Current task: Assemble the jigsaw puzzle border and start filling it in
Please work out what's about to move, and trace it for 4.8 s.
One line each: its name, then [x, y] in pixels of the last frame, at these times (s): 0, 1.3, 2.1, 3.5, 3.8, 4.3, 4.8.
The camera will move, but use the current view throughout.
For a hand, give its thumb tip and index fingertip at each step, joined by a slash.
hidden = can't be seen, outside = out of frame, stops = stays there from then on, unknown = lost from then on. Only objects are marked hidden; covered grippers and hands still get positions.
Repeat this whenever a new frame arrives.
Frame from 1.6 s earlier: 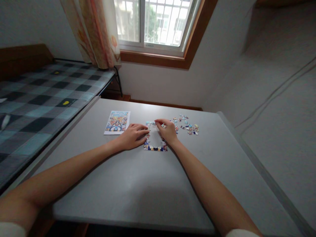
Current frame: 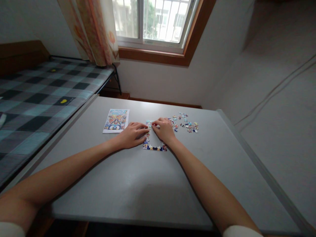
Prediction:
right hand: [153, 125]/[151, 126] [156, 125]/[151, 127] [161, 125]/[153, 127] [167, 124]/[161, 124] [166, 126]/[161, 125] [163, 128]/[158, 129] [162, 129]/[157, 130]

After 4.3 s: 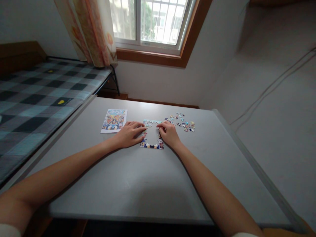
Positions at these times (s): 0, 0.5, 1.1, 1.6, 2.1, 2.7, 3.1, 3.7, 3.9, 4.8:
right hand: [160, 128]/[156, 128] [159, 129]/[155, 130] [159, 129]/[155, 130] [159, 129]/[155, 130] [182, 119]/[181, 116] [185, 122]/[190, 123] [185, 123]/[188, 124] [188, 124]/[187, 122] [186, 124]/[187, 122] [194, 122]/[194, 123]

